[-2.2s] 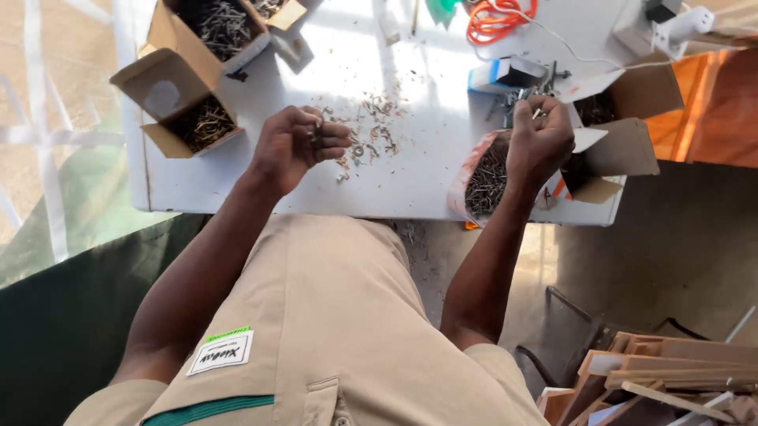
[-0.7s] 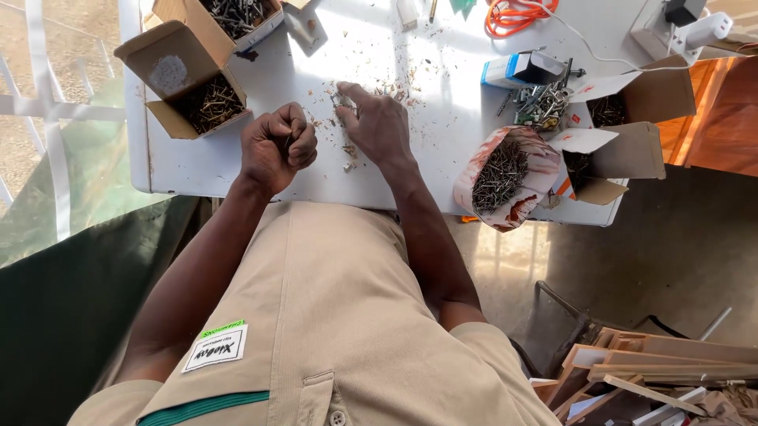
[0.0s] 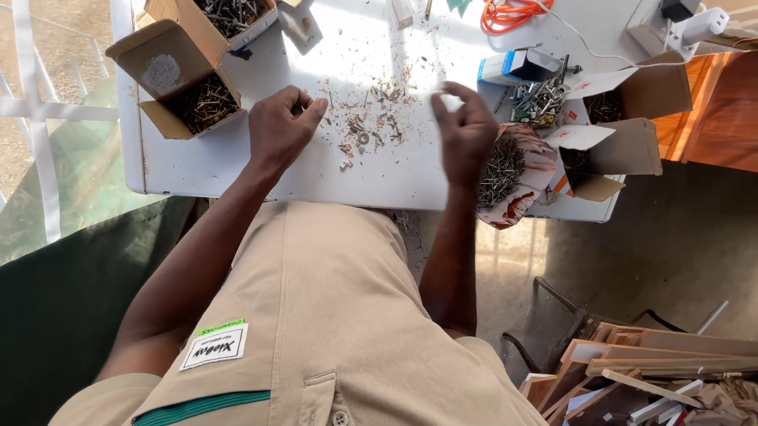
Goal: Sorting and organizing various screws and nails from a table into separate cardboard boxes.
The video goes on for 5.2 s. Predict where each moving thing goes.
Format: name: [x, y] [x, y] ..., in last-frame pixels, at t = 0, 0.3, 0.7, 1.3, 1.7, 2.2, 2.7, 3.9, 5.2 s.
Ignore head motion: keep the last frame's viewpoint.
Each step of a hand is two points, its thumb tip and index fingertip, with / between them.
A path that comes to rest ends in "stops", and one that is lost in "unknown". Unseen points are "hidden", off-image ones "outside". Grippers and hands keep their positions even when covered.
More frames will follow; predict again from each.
first handful of small screws: hidden hidden hidden [302, 136] [311, 130] [313, 140] hidden [324, 143] hidden
left hand: [320, 100]/[315, 113] [329, 103]/[320, 107] [335, 106]/[316, 105] [311, 124]/[303, 128] [318, 116]/[325, 125] [331, 113]/[327, 131] [379, 117]/[376, 116] [346, 111]/[353, 120] [410, 149]/[403, 157]
right hand: [437, 95]/[448, 89] [587, 125]/[585, 124] [531, 109]/[524, 112] [454, 104]/[476, 86] [390, 127]/[391, 126] [383, 104]/[382, 105] [380, 125]/[373, 123] [568, 107]/[544, 96] [377, 120]/[360, 115]

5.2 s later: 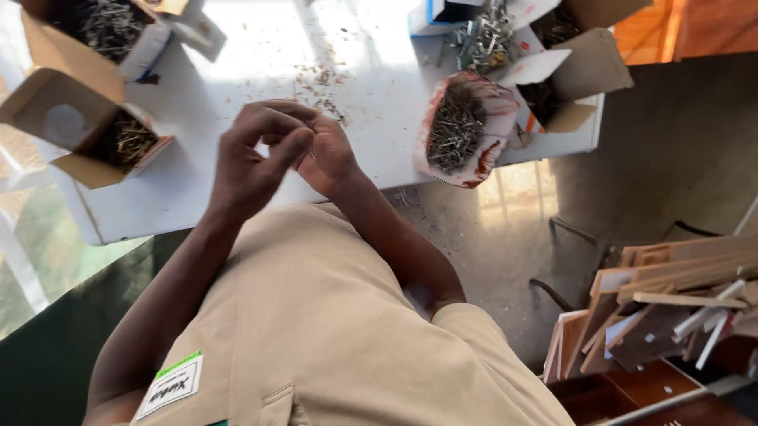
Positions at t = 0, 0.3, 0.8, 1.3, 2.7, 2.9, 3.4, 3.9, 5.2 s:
left hand: [312, 134]/[308, 144] [225, 100]/[219, 106] [224, 112]/[232, 111] [228, 125]/[235, 116] [390, 30]/[390, 30] [463, 16]/[457, 17] outside [309, 99]/[304, 92] [304, 121]/[307, 120]
right hand: [291, 108]/[272, 109] [468, 84]/[449, 96] [348, 80]/[350, 75] [283, 87]/[287, 93] [459, 88]/[458, 105] [437, 82]/[441, 91] [377, 101]/[383, 98] [310, 99]/[316, 97] [331, 118]/[330, 116]

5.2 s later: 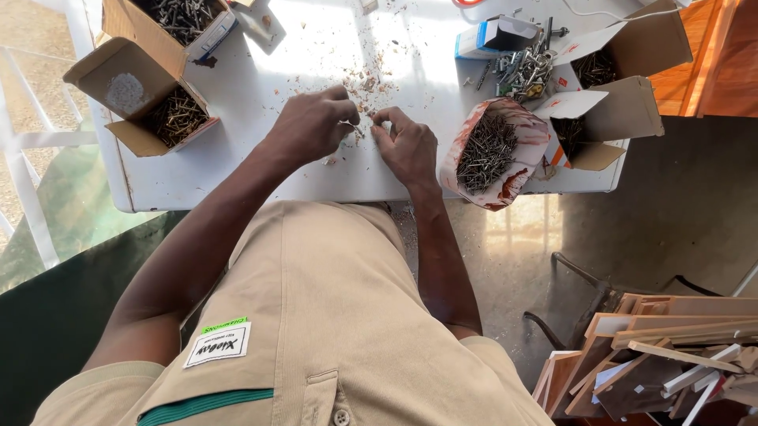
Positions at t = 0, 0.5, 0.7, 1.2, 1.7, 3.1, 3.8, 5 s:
handful of small dark screws: hidden hidden hidden [407, 147] [380, 146] hidden [323, 132] [265, 135]
left hand: [351, 126]/[354, 125] [351, 129]/[352, 128] [346, 125]/[348, 127] [337, 113]/[342, 108] [362, 136]/[370, 128] [321, 109]/[314, 111] [318, 87]/[360, 93] [269, 123]/[283, 93]
right hand: [376, 126]/[376, 124] [381, 130]/[381, 125] [381, 129]/[379, 130] [410, 140]/[407, 141] [391, 118]/[392, 143] [417, 135]/[415, 135] [361, 128]/[314, 123] [375, 109]/[382, 126]

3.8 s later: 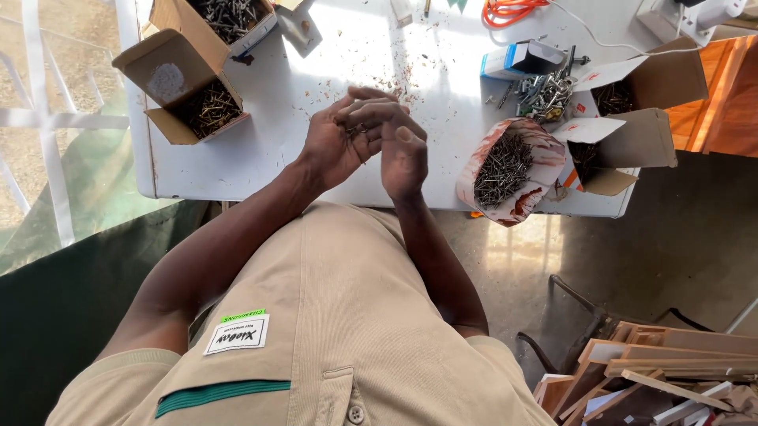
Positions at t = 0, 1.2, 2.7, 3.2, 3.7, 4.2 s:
handful of small dark screws: [353, 133] [296, 131] [290, 135] [306, 142] [292, 138] [295, 135]
left hand: [353, 89]/[392, 98] [301, 119]/[317, 92] [291, 127]/[302, 103] [289, 106]/[332, 105] [276, 107]/[302, 118] [281, 106]/[303, 118]
right hand: [399, 131]/[353, 121] [404, 115]/[408, 132] [365, 132]/[363, 128] [342, 132]/[341, 132] [353, 144]/[351, 142] [420, 137]/[419, 129]

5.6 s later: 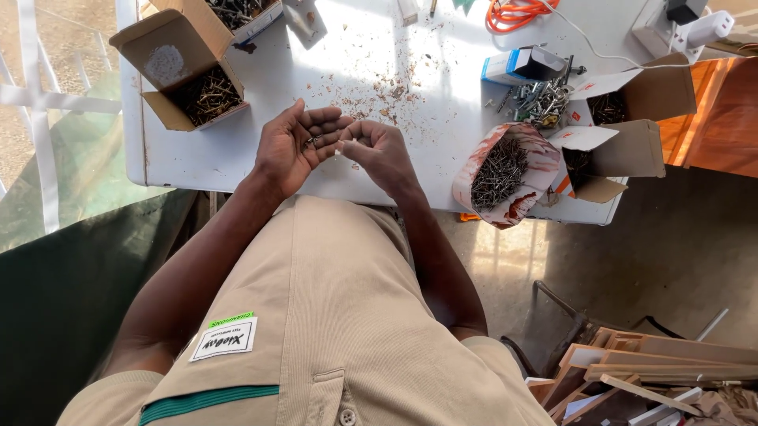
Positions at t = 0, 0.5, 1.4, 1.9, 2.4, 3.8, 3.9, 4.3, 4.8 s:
handful of small dark screws: [310, 141] [319, 144] [311, 142] [317, 142] [315, 139] [334, 141] [334, 140] [338, 140] [346, 135]
few short silver screws: hidden hidden hidden hidden hidden [507, 154] [505, 152] [503, 143] [475, 138]
left hand: [298, 101]/[337, 112] [308, 110]/[341, 116] [300, 113]/[332, 109] [310, 110]/[343, 112] [308, 102]/[343, 112] [326, 106]/[353, 124] [328, 107]/[353, 122] [334, 106]/[358, 123] [336, 99]/[368, 116]
right hand: [341, 149]/[338, 145] [342, 134]/[330, 128] [324, 142]/[324, 130] [367, 143]/[361, 138] [408, 91]/[415, 91] [574, 157]/[528, 117] [569, 152]/[526, 113] [510, 143]/[518, 107] [481, 140]/[482, 105]

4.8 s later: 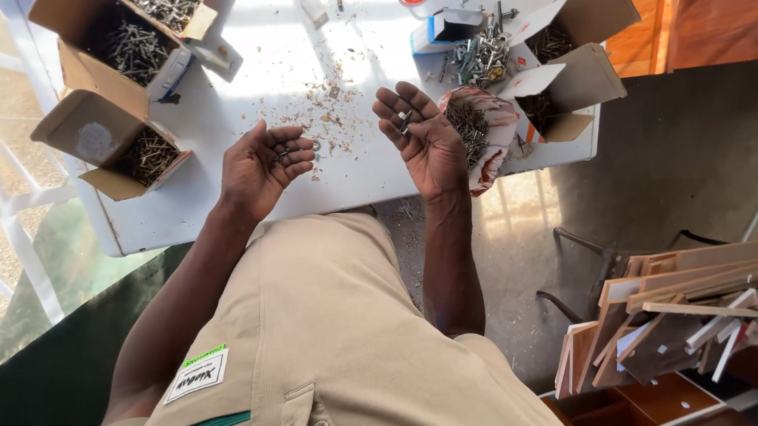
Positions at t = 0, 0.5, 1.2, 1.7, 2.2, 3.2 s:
handful of small dark screws: [282, 155] [283, 160] [275, 161] hidden hidden [444, 69]
few short silver screws: [404, 121] [476, 127] hidden hidden hidden hidden
left hand: [258, 124]/[297, 130] [264, 125]/[300, 133] [278, 139]/[290, 121] [303, 130]/[332, 105] [366, 97]/[360, 78] [432, 38]/[432, 30]
right hand: [410, 121]/[400, 86] [469, 127]/[475, 110] [500, 62]/[525, 43] [298, 104]/[273, 121] [351, 106]/[344, 123] [469, 45]/[451, 33]

